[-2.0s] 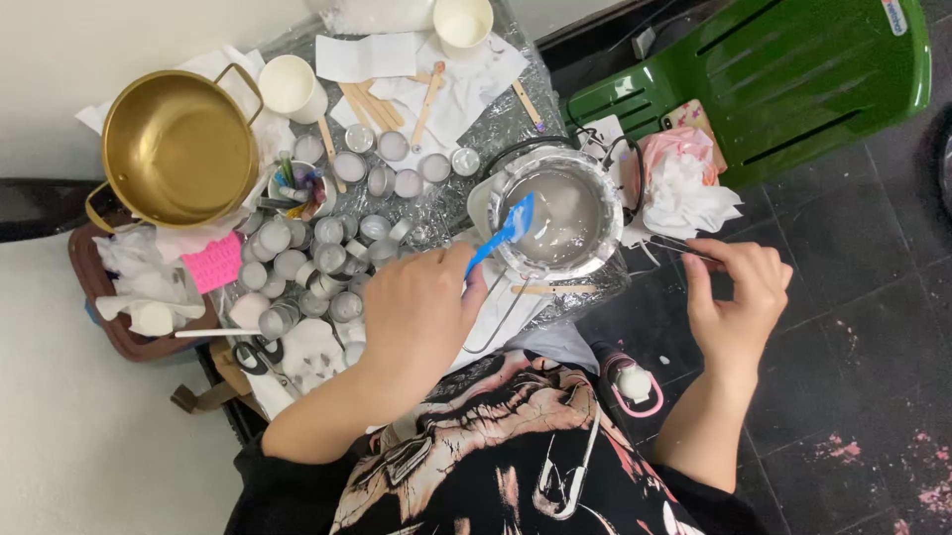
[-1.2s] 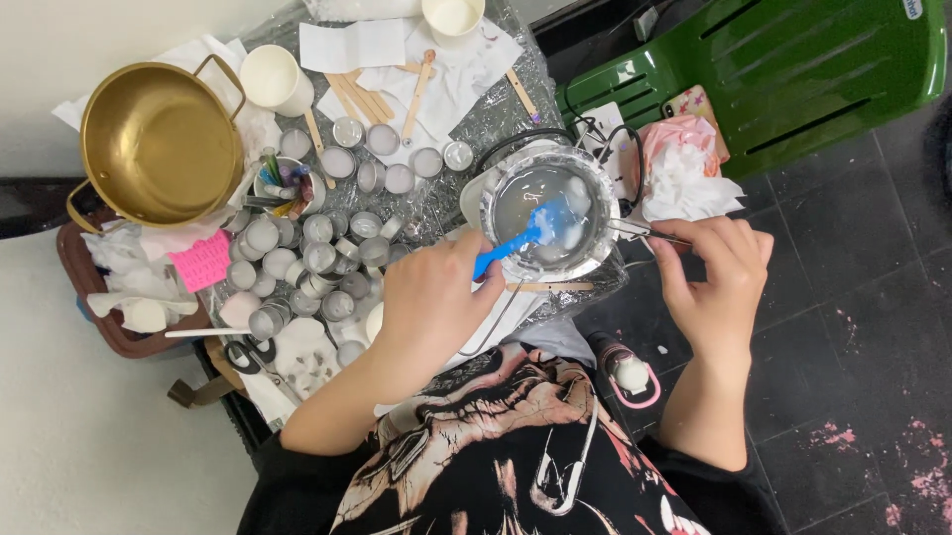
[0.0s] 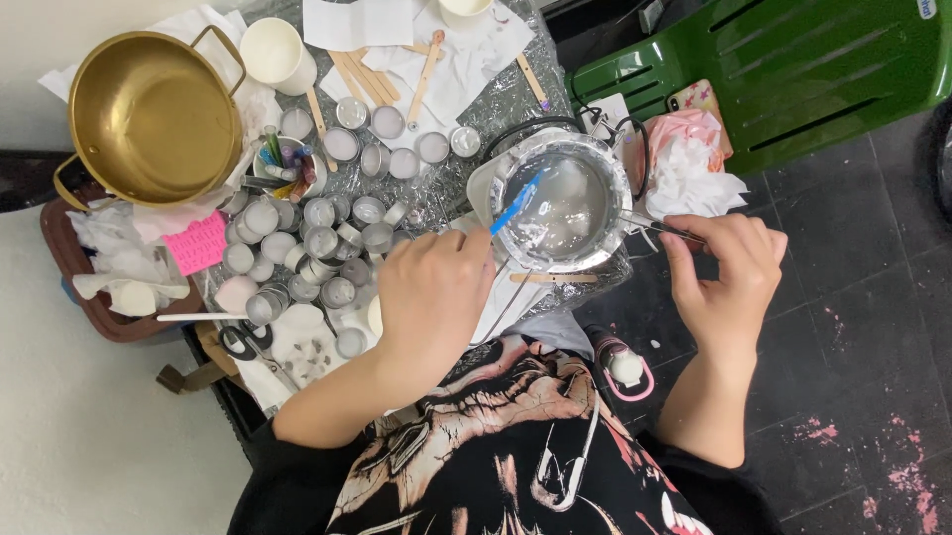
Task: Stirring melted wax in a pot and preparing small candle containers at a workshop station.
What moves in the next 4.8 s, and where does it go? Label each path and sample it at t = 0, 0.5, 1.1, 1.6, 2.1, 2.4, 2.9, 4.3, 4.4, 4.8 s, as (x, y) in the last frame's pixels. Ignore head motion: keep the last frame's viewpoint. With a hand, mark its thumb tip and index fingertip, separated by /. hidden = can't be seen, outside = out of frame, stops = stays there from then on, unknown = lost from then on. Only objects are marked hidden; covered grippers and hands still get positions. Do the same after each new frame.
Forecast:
blue silicone spatula: (512, 210) (521, 236) (535, 229) (528, 232) (522, 229) (498, 228) (468, 229) stops
metal tweezers: (663, 227) (664, 226) (665, 222) (615, 197) (609, 195) (590, 187) (575, 172) (577, 182) (581, 179) (588, 180)
left hand: (483, 255)/(474, 256) (497, 257)/(480, 255) (507, 252)/(494, 248) (504, 255)/(493, 247) (494, 256)/(481, 255) (471, 264)/(458, 258) (440, 271)/(427, 261) stops
right hand: (662, 234)/(675, 232) (663, 235)/(674, 230) (665, 226)/(676, 224) (639, 207)/(623, 186) (639, 198)/(620, 187) (602, 186)/(597, 176) (581, 170)/(575, 162) (587, 184)/(579, 176) (592, 177)/(586, 169) (597, 173)/(596, 165)

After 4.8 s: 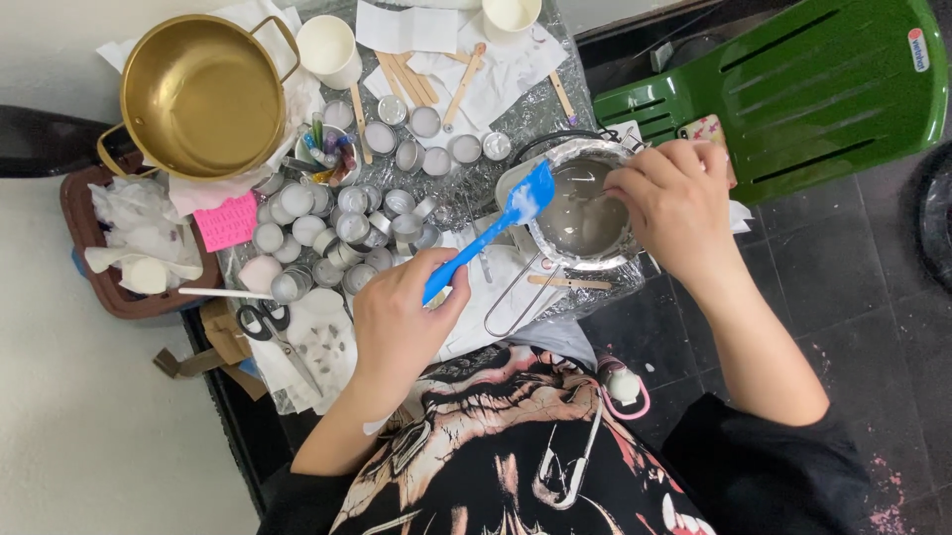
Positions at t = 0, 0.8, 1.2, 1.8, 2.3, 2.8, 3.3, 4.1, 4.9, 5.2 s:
blue silicone spatula: (492, 233) (381, 228) (348, 245) (467, 231) (466, 233) (464, 233) (467, 236) (457, 234) (377, 250) (393, 247)
metal tweezers: (604, 195) (477, 266) (439, 270) (651, 192) (578, 192) (578, 196) (574, 194) (634, 174) (440, 294) (604, 206)
left hand: (462, 269)/(450, 260) (361, 274)/(341, 260) (334, 289)/(315, 279) (437, 268)/(423, 255) (437, 271)/(423, 256) (435, 272)/(422, 257) (437, 276)/(423, 260) (431, 273)/(417, 258) (362, 290)/(342, 281) (373, 287)/(355, 278)
right hand: (613, 190)/(612, 182) (498, 260)/(482, 253) (453, 273)/(439, 259) (659, 200)/(664, 192) (584, 199)/(581, 185) (594, 200)/(584, 186) (596, 201)/(580, 184) (633, 175)/(639, 175) (456, 296)/(446, 283) (620, 212)/(617, 204)

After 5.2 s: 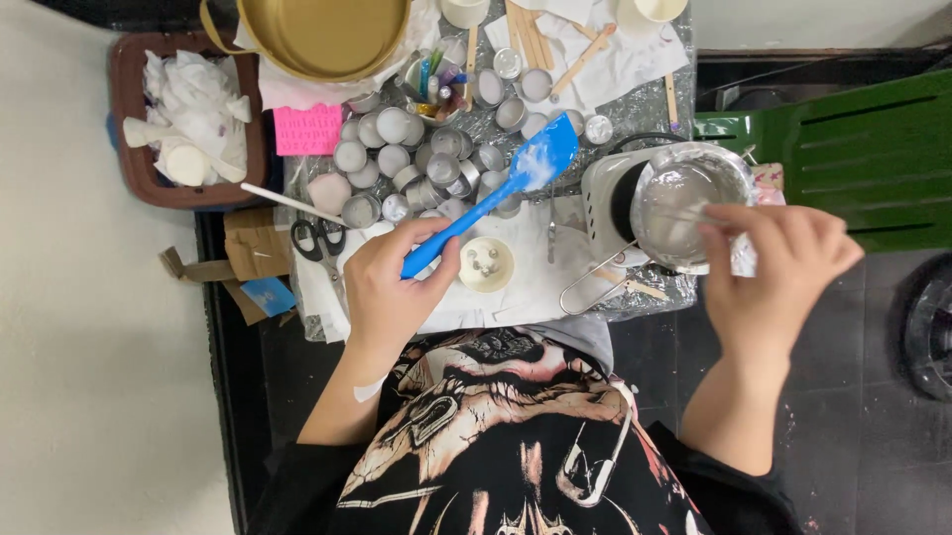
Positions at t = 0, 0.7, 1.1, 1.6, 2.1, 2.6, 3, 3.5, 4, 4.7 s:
blue silicone spatula: (489, 202) (649, 210) (653, 213) (634, 224) (631, 229) (634, 223) (635, 241) (620, 233) stops
metal tweezers: (696, 218) (765, 258) (757, 261) (748, 249) (703, 229) (720, 238) (698, 235) (677, 220) (684, 218) (693, 224)
left hand: (454, 238)/(441, 224) (607, 229)/(607, 236) (631, 218)/(616, 206) (607, 235)/(593, 224) (606, 236)/(591, 229) (606, 240)/(591, 234) (599, 263)/(589, 255) (581, 257)/(575, 247) (580, 256)/(570, 248) (588, 257)/(577, 251)
right hand: (708, 229)/(712, 220) (770, 268)/(776, 266) (759, 268)/(769, 268) (750, 254)/(762, 241) (729, 246)/(708, 228) (728, 245)/(726, 232) (714, 232)/(714, 222) (693, 223)/(689, 210) (692, 222)/(692, 210) (712, 220)/(711, 214)

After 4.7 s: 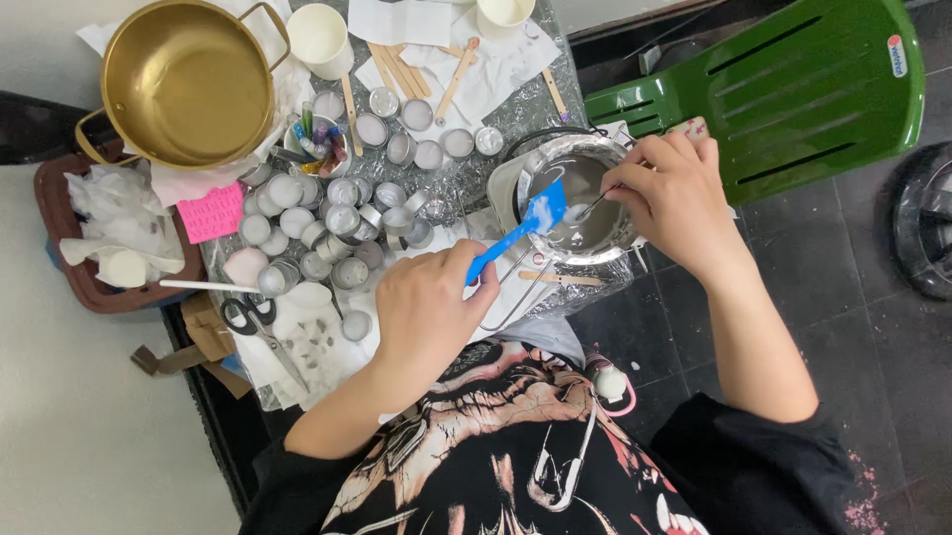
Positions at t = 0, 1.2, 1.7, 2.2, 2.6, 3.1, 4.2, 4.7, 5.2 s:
blue silicone spatula: (516, 233) (499, 226) stops
metal tweezers: (598, 202) (576, 202) (582, 191) (575, 194) (578, 189) (555, 197) (579, 205) (585, 187) (577, 186)
left hand: (489, 262)/(476, 260) (469, 259)/(458, 256) stops
right hand: (615, 194)/(611, 189) (591, 192)/(591, 185) (590, 191)/(589, 182) (588, 189)/(586, 184) (590, 187)/(589, 181) (573, 197)/(566, 189) (595, 198)/(587, 195) (598, 185)/(594, 180) (591, 183)/(590, 178)

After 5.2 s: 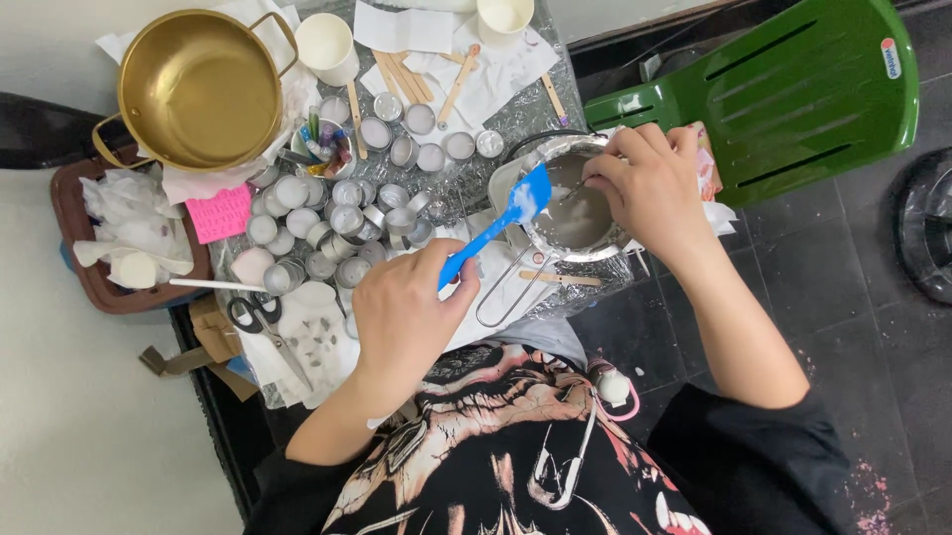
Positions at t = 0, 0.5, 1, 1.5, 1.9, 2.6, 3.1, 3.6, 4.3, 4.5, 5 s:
blue silicone spatula: (497, 227) (516, 226) (511, 222) (519, 225) (542, 228) (565, 221) (567, 224) (560, 224) (511, 230) (501, 239) (412, 238)
metal tweezers: (579, 187) (589, 189) (599, 174) (588, 217) (625, 222) (674, 214) (652, 205) (633, 202) (630, 206) (623, 217) (451, 297)
left hand: (468, 259)/(455, 254) (489, 255)/(476, 250) (484, 255)/(471, 249) (490, 258)/(479, 255) (514, 261)/(502, 256) (543, 239)/(528, 235) (541, 242)/(529, 235) (535, 244)/(522, 238) (485, 259)/(473, 250) (472, 270)/(462, 256) (387, 275)/(375, 261)
right hand: (592, 185)/(591, 179) (605, 183)/(606, 179) (610, 176)/(610, 170) (598, 221)/(596, 209) (634, 234)/(629, 219) (674, 221)/(678, 213) (659, 207)/(659, 200) (642, 203)/(638, 194) (642, 207)/(645, 203) (637, 223)/(638, 219) (462, 300)/(455, 290)

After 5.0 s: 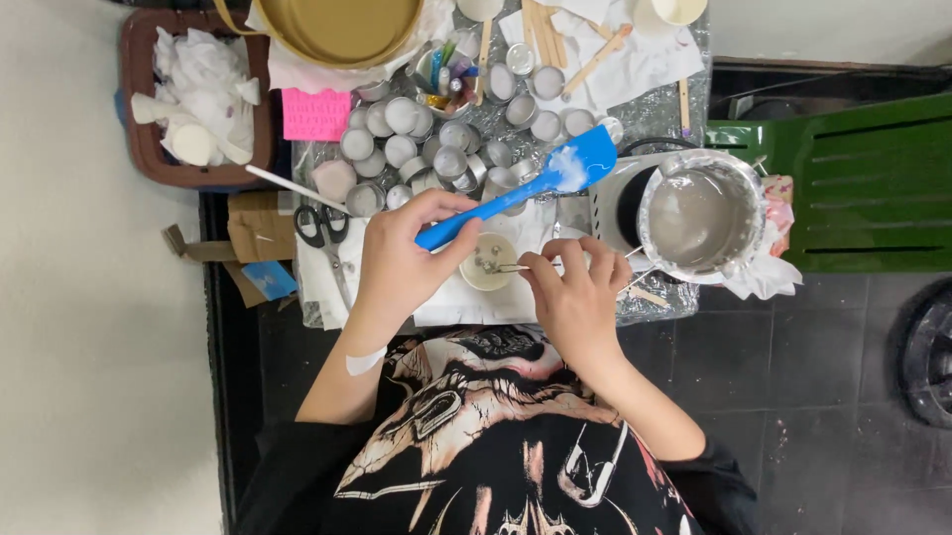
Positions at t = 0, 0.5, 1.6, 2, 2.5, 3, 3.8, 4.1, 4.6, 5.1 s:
blue silicone spatula: (516, 196) (521, 193) (427, 286) (412, 273) (605, 223) (632, 231) (669, 242) stops
metal tweezers: (516, 267) (515, 259) (527, 255) (537, 245) (771, 285) (761, 302) (759, 279) (749, 247) (744, 248) (734, 235)
left hand: (477, 225)/(469, 208) (484, 222)/(473, 204) (399, 311)/(393, 300) (385, 299)/(375, 282) (565, 240)/(554, 234) (652, 223)/(660, 225) (642, 254)/(625, 245) stops
right hand: (525, 274)/(525, 262) (528, 268)/(528, 255) (534, 262)/(536, 250) (546, 255)/(548, 245) (781, 302)/(790, 300) (753, 305)/(766, 299) (755, 283)/(766, 282) (745, 253)/(757, 242) (742, 251)/(754, 244) (751, 242)/(752, 230)

